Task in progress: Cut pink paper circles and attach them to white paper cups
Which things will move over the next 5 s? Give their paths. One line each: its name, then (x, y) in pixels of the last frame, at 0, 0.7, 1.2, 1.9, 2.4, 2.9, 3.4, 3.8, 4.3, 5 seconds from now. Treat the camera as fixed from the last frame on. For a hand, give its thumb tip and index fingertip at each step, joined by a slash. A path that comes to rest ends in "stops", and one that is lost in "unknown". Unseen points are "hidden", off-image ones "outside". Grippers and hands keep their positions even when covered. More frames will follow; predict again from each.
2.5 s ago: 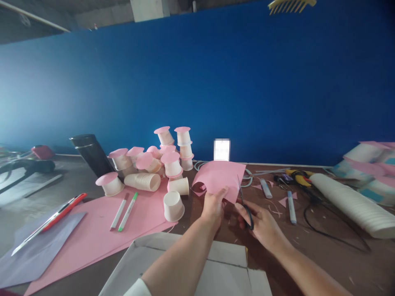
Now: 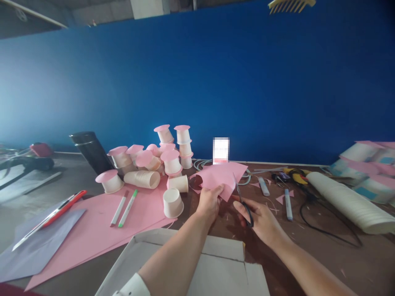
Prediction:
right hand: (236, 203)/(230, 198) (234, 204)/(229, 199) (234, 203)/(230, 199) (234, 205)/(229, 200) (237, 205)/(231, 201) (238, 206)/(232, 202) (241, 207)/(236, 206) stops

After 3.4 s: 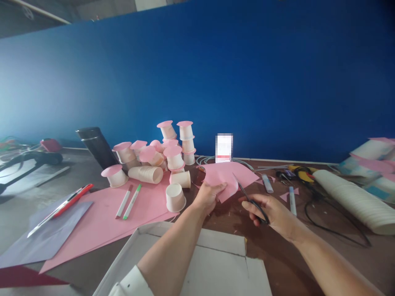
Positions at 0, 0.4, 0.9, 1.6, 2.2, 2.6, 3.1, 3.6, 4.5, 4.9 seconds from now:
right hand: (243, 203)/(239, 202) (243, 202)/(240, 202) (244, 200)/(240, 201) (244, 202)/(240, 201) (244, 203)/(240, 201) (242, 203)/(238, 200) (238, 205)/(235, 202) (241, 206)/(237, 202) (241, 205)/(241, 210) (241, 206)/(241, 209)

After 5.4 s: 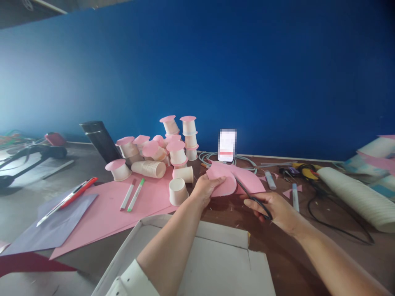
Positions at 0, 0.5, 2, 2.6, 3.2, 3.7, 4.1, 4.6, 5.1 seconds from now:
pink paper sheet with curved cuts: (233, 176) (233, 176) (224, 169) (219, 169) (216, 167) (215, 170) (223, 175) (224, 176) (230, 179)
black-handled scissors: (251, 197) (250, 197) (247, 201) (256, 202) (252, 203) (254, 205) (253, 206) (252, 203) (249, 200)
left hand: (228, 176)/(224, 172) (228, 179)/(223, 174) (221, 176)/(215, 173) (220, 175)/(216, 170) (220, 174)/(216, 170) (220, 173)/(216, 170) (219, 173)/(216, 171) (225, 179)/(222, 174) (228, 180)/(225, 176)
right hand: (244, 201)/(241, 201) (243, 201)/(238, 200) (240, 207)/(246, 202) (252, 206)/(251, 208) (250, 207)/(248, 210) (253, 208)/(248, 210) (251, 209)/(249, 212) (250, 206)/(247, 208) (245, 203)/(244, 204)

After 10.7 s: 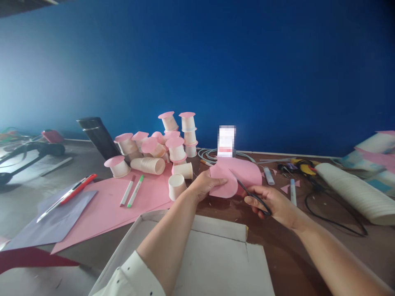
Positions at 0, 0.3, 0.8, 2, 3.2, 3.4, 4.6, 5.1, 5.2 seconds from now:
left hand: (230, 180)/(227, 173) (229, 180)/(227, 174) (228, 181)/(226, 175) (231, 181)/(224, 178) (230, 180)/(223, 177) (230, 180)/(223, 175) (231, 183)/(222, 179) stops

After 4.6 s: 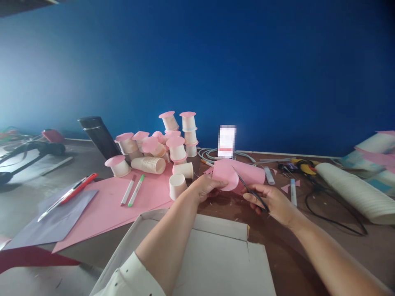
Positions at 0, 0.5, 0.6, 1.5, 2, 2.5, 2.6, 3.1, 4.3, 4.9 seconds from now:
left hand: (232, 183)/(222, 179) (231, 181)/(222, 178) (230, 181)/(222, 178) (229, 179)/(224, 174) (225, 171)/(223, 173) (226, 177)/(224, 174) (226, 178)/(224, 175) stops
right hand: (244, 195)/(243, 195) (244, 194)/(244, 195) (244, 194)/(243, 195) (244, 195)/(243, 194) (239, 200)/(239, 196) (242, 203)/(240, 198) (242, 203)/(240, 198) (243, 202)/(239, 198) (244, 203)/(239, 198) (244, 205)/(243, 204)

